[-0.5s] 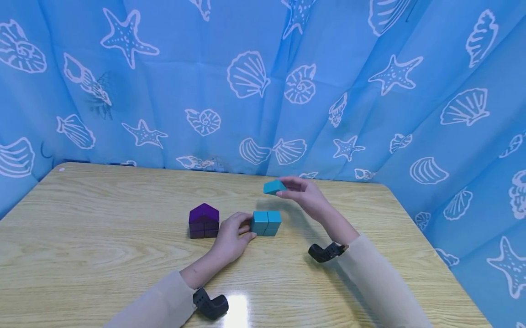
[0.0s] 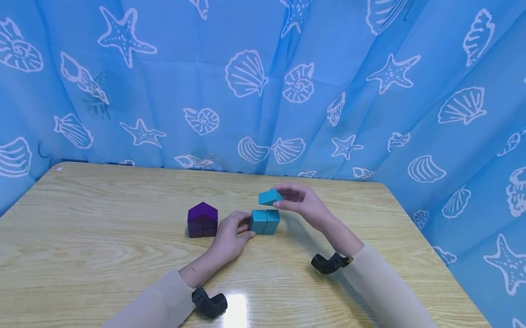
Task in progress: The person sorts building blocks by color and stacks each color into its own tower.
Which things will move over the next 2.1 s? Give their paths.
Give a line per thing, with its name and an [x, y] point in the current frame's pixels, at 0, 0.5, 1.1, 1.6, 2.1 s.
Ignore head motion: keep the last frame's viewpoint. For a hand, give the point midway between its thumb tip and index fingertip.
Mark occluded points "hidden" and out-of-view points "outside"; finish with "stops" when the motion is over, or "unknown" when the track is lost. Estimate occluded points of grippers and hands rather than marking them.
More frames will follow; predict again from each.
teal triangular block: [270, 197] [267, 209] stops
right hand: [279, 197] [275, 207] [273, 210] stops

